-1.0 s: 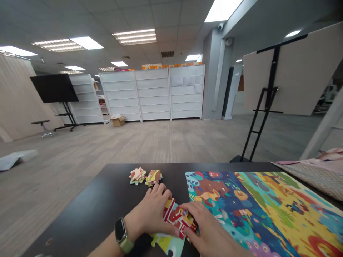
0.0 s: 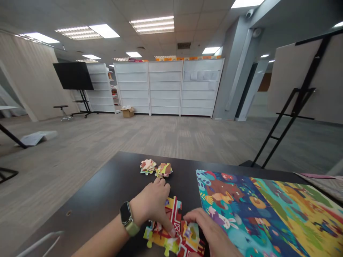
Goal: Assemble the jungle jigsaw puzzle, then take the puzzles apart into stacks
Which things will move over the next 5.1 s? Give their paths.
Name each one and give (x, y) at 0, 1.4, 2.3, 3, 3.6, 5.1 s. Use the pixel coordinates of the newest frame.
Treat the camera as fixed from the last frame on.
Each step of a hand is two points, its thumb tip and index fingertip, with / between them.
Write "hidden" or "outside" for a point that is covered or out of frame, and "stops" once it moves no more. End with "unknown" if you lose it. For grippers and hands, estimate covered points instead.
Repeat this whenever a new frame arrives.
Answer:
red barn puzzle pieces: (175, 228) (185, 214) (181, 223) (192, 222) (190, 208) (150, 164)
left hand: (173, 235)/(168, 201) (183, 205)/(186, 193) (168, 230)/(175, 210) (198, 250)/(202, 215) (190, 221)/(200, 207) (153, 155)/(152, 155)
right hand: outside/(180, 229) (201, 204)/(198, 189) (194, 251)/(186, 204) (203, 243)/(188, 208) (204, 215)/(198, 213) (203, 225)/(192, 216)

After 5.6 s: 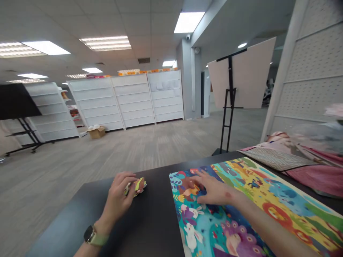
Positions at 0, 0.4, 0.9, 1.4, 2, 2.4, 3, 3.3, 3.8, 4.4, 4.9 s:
blue forest animal puzzle: (209, 208) (187, 224) (187, 213) (189, 215) (188, 212) stops
left hand: (134, 183)/(137, 182) (169, 230)/(178, 207) (171, 234)/(178, 208) (176, 208)/(181, 195) (186, 178)/(189, 173) (186, 178)/(189, 173) (198, 198)/(198, 182) (199, 200)/(198, 183) (195, 193)/(193, 174) (196, 196)/(193, 171) (195, 188)/(194, 172)
right hand: (200, 202)/(188, 182) (188, 209)/(184, 191) (196, 182)/(196, 177) (196, 181)/(195, 174) (197, 174)/(195, 170) (192, 178)/(190, 173) (203, 174)/(199, 176) (203, 187)/(202, 185) (196, 176)/(193, 173) (196, 177)/(196, 177) (198, 170)/(199, 172)

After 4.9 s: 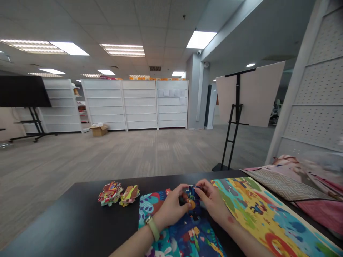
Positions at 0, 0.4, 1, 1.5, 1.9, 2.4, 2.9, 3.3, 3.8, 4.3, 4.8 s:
blue forest animal puzzle: (180, 233) (180, 233) (180, 233) (180, 233) (179, 235) (176, 237) stops
stack of blue puzzle pieces: (192, 196) (188, 196) (194, 194) (189, 195) (192, 193) (196, 190) (196, 190) (196, 190) (196, 190) (196, 190) hidden
left hand: (191, 206)/(191, 188) (186, 194)/(186, 184) (177, 191)/(181, 183) (183, 208)/(187, 195) (178, 211)/(183, 193) (179, 217)/(179, 188) (185, 232)/(185, 191) (184, 227)/(184, 189) (184, 227)/(184, 190) (190, 232)/(188, 202) (193, 232)/(185, 223)
right hand: (196, 186)/(197, 188) (192, 191)/(192, 188) (198, 189)/(195, 190) (196, 194)/(189, 195) (186, 206)/(177, 199) (186, 212)/(178, 204) (187, 213)/(181, 206) (187, 210)/(183, 207) (185, 208)/(182, 205) (187, 206)/(188, 204) (186, 195)/(189, 195)

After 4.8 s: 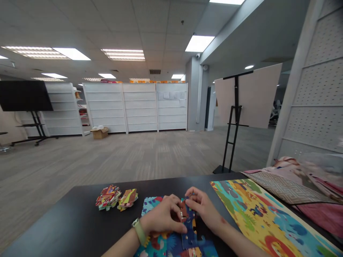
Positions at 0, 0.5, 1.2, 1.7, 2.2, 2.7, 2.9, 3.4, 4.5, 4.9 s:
stack of blue puzzle pieces: hidden hidden (187, 199) (192, 196) (188, 204) (191, 203) (190, 203) (188, 205) (186, 210) (186, 210)
left hand: (191, 237)/(183, 228) (188, 238)/(180, 230) (187, 222)/(184, 219) outside/(182, 241) (186, 203)/(178, 200) (173, 215)/(176, 195) (172, 212)/(176, 195) (170, 198)/(180, 194) (173, 208)/(175, 204) (168, 221)/(169, 202)
right hand: (184, 199)/(187, 198) (187, 193)/(188, 194) (188, 192)/(186, 190) (191, 192)/(190, 188) (187, 197)/(183, 192) (194, 198)/(191, 197) (191, 208)/(185, 198) (183, 207)/(180, 200) (182, 200)/(181, 198) (187, 195)/(184, 194)

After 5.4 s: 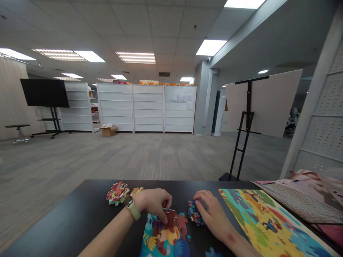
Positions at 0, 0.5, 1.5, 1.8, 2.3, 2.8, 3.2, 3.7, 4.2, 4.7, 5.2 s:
left hand: (166, 228)/(164, 210) (185, 223)/(178, 206) (178, 233)/(177, 211) (169, 255)/(171, 234) (151, 232)/(155, 209) (152, 222)/(160, 199) (154, 210)/(157, 203) (154, 231)/(158, 212) (164, 212)/(167, 203) (163, 213)/(165, 205) (165, 225)/(166, 210)
right hand: (196, 200)/(193, 202) (188, 216)/(181, 202) (200, 196)/(196, 191) (199, 203)/(195, 200) (200, 198)/(195, 195) (199, 199)/(194, 196) (199, 200)/(194, 196) (198, 200)/(194, 196) (199, 200)/(194, 197) (199, 201)/(194, 200) (198, 200)/(193, 201)

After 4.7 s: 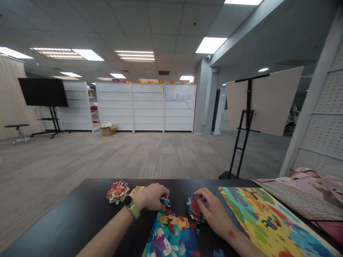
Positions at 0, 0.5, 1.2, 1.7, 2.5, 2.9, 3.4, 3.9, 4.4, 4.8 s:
blue forest animal puzzle: (171, 238) (171, 238) (171, 238) (171, 238) (171, 238) (171, 238) (161, 234) (153, 232) (153, 240) (147, 243)
stack of blue puzzle pieces: (195, 210) (195, 210) (195, 210) (195, 210) (195, 210) (194, 204) (194, 209) (191, 203) stops
left hand: (163, 212)/(165, 203) (165, 223)/(166, 209) (179, 237)/(181, 215) (184, 230)/(188, 212) (196, 218)/(193, 205) (189, 196)/(187, 186) unknown
right hand: (199, 200)/(194, 199) (198, 199)/(194, 199) (199, 199)/(194, 199) (199, 199)/(194, 199) (206, 193)/(197, 185) (195, 199)/(191, 187) (197, 198)/(192, 194) (199, 227)/(187, 229) outside/(176, 239) outside/(176, 246)

